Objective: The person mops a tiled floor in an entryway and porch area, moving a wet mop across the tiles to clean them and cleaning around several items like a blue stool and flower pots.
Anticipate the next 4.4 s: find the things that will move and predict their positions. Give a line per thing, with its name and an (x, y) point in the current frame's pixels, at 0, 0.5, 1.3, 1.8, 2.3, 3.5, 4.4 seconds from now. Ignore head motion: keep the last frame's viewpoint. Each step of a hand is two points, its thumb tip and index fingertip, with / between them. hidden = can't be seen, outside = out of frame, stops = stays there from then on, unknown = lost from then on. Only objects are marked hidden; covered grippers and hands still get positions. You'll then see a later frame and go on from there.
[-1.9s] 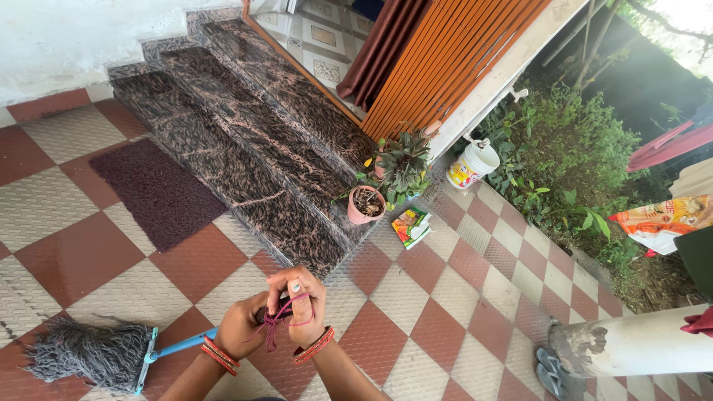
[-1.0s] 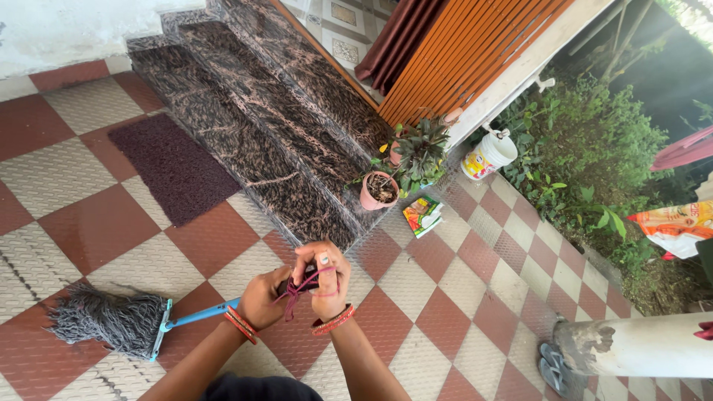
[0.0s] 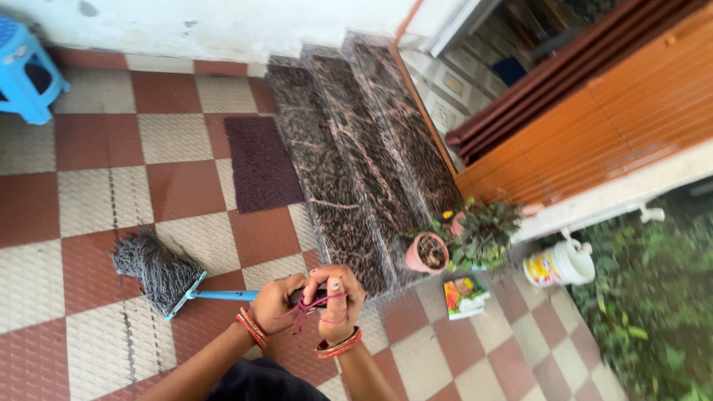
string mop with blue handle: (208, 295) (232, 304) (212, 314) (169, 299) (126, 295) (205, 275) (147, 250)
left hand: (306, 304)/(305, 292) (315, 300)/(311, 292) (306, 279)/(295, 274) (258, 233)/(246, 226) (214, 213)/(202, 204) (247, 225)/(233, 217) (210, 210)/(193, 191)
right hand: (336, 280)/(317, 278) (347, 280)/(330, 281) (327, 271)/(310, 278) (250, 189)/(236, 194) (159, 170)/(152, 174) (225, 216)/(220, 203) (160, 143)/(167, 148)

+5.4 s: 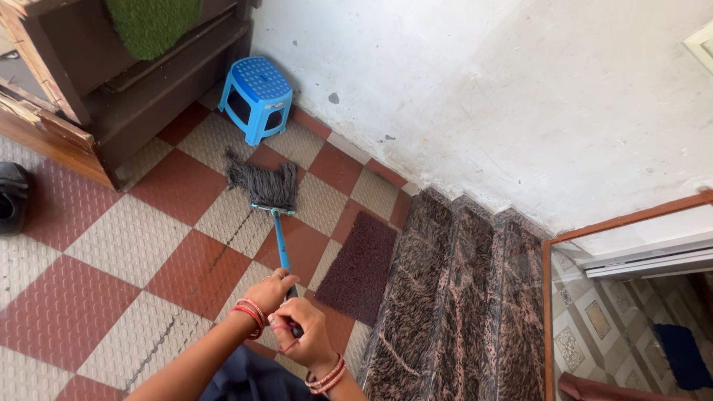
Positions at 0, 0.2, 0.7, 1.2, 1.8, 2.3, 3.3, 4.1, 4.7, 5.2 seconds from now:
string mop with blue handle: (281, 242) (285, 239) (314, 200) (347, 174) (357, 139) (357, 105) (389, 92) (436, 42) (385, 36) (388, 14)
blue plastic stool: (256, 97) (256, 97) (256, 97) (256, 97) (256, 97) (256, 97) (256, 97) (256, 97) outside outside
left hand: (287, 292)/(295, 279) (290, 294)/(298, 283) (324, 241)/(326, 234) (361, 204)/(359, 196) (381, 156)/(377, 148) (386, 118)/(381, 113) (391, 118)/(389, 114) (433, 79)/(437, 70) (386, 71)/(387, 68) (392, 61)/(398, 53)
right hand: (274, 316)/(279, 314) (279, 316)/(283, 313) (333, 228)/(336, 225) (390, 174)/(389, 172) (417, 106)/(415, 104) (418, 58)/(415, 59) (468, 45)/(467, 50) (543, 43)/(533, 49) (493, 24)/(478, 33) outside/(489, 13)

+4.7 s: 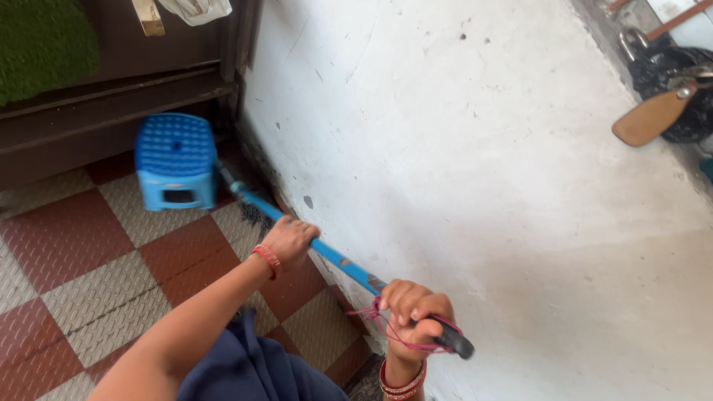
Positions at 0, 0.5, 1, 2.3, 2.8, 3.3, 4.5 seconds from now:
string mop with blue handle: (273, 214) (258, 195) (267, 169) outside (339, 390) (348, 381) (355, 383)
blue plastic stool: (176, 160) (140, 133) (205, 135) hidden hidden hidden hidden
left hand: (307, 241)/(314, 236) (296, 244)/(307, 238) (270, 220)/(276, 205) outside outside (289, 391)/(297, 396) (298, 385)/(307, 391)
right hand: (437, 333)/(416, 315) (413, 331)/(409, 333) (305, 267)/(316, 272) outside outside outside outside

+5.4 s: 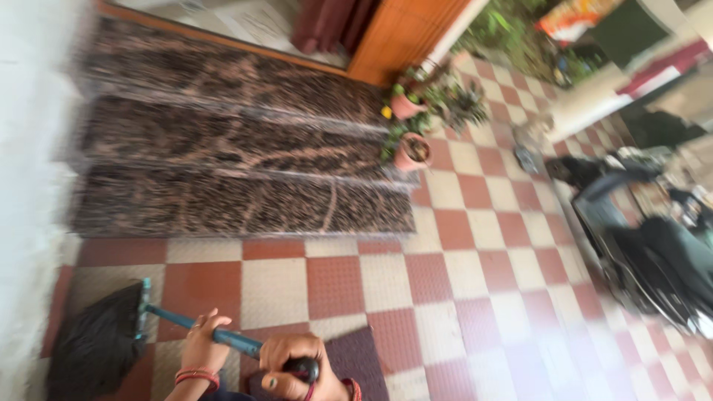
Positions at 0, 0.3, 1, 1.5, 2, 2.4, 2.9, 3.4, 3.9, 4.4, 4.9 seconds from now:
string mop with blue handle: (178, 320) (282, 324) (454, 361) (348, 355) outside (127, 382) (288, 294) (461, 332) (441, 348) (280, 352) outside
left hand: (223, 335)/(226, 322) (298, 349)/(307, 342) outside/(442, 399) (376, 386)/(370, 379) outside/(190, 400) (185, 355)/(181, 341) (305, 322)/(308, 310) (447, 377)/(451, 372) outside/(457, 393) (334, 378)/(321, 370) outside
right hand: (267, 380)/(280, 378) outside outside outside outside (227, 397)/(221, 391) (384, 386)/(384, 378) outside outside outside/(425, 398) outside/(303, 400)

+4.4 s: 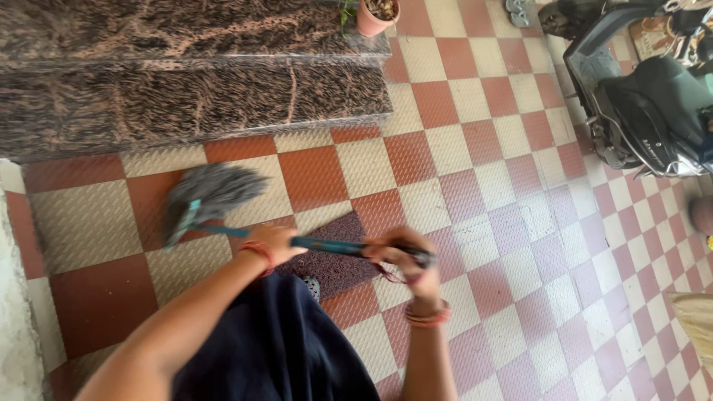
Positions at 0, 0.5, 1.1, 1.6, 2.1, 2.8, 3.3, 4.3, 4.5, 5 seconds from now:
string mop with blue handle: (234, 232) (98, 308) (80, 318) (74, 312) (73, 306) (89, 303) (283, 277) (387, 319) (320, 308) (109, 363)
left hand: (306, 251)/(293, 246) (205, 298)/(197, 289) (198, 295)/(196, 286) (191, 282)/(193, 269) (190, 271)/(191, 258) (187, 273)/(186, 270) (327, 289)/(328, 288) (442, 356)/(436, 345) (390, 329)/(385, 317) (205, 331)/(203, 334)
right hand: (390, 248)/(382, 246) (262, 274)/(258, 267) (255, 260)/(249, 257) (240, 242)/(236, 239) (237, 226)/(232, 223) (241, 229)/(237, 232) (435, 310)/(429, 312) outside (531, 387)/(517, 371) (268, 347)/(264, 349)

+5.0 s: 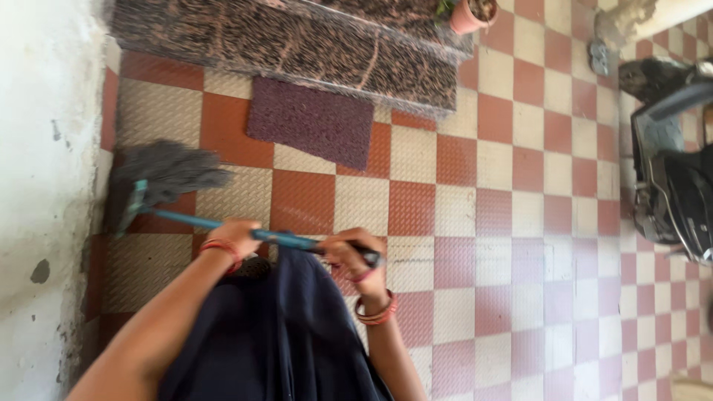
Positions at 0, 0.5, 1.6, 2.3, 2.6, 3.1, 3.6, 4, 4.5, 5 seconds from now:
string mop with blue handle: (195, 221) (316, 249) (381, 257) (426, 232) (522, 215) (556, 240) (509, 236) (477, 286) (558, 192) (635, 164)
left hand: (260, 236)/(255, 239) (352, 290)/(358, 287) (404, 279)/(395, 274) (436, 251)/(436, 251) (521, 248)/(524, 248) (559, 290)/(554, 285) (518, 245)/(509, 243) (470, 266)/(466, 264) (538, 195)/(540, 189) (615, 192)/(613, 191)
right hand: (341, 245)/(336, 246) (467, 344)/(457, 344) (525, 309)/(513, 320) (566, 265)/(558, 265) (674, 276)/(667, 276) (705, 339)/(691, 332) (647, 250)/(639, 253) (595, 256)/(589, 257) (676, 203)/(673, 204) outside

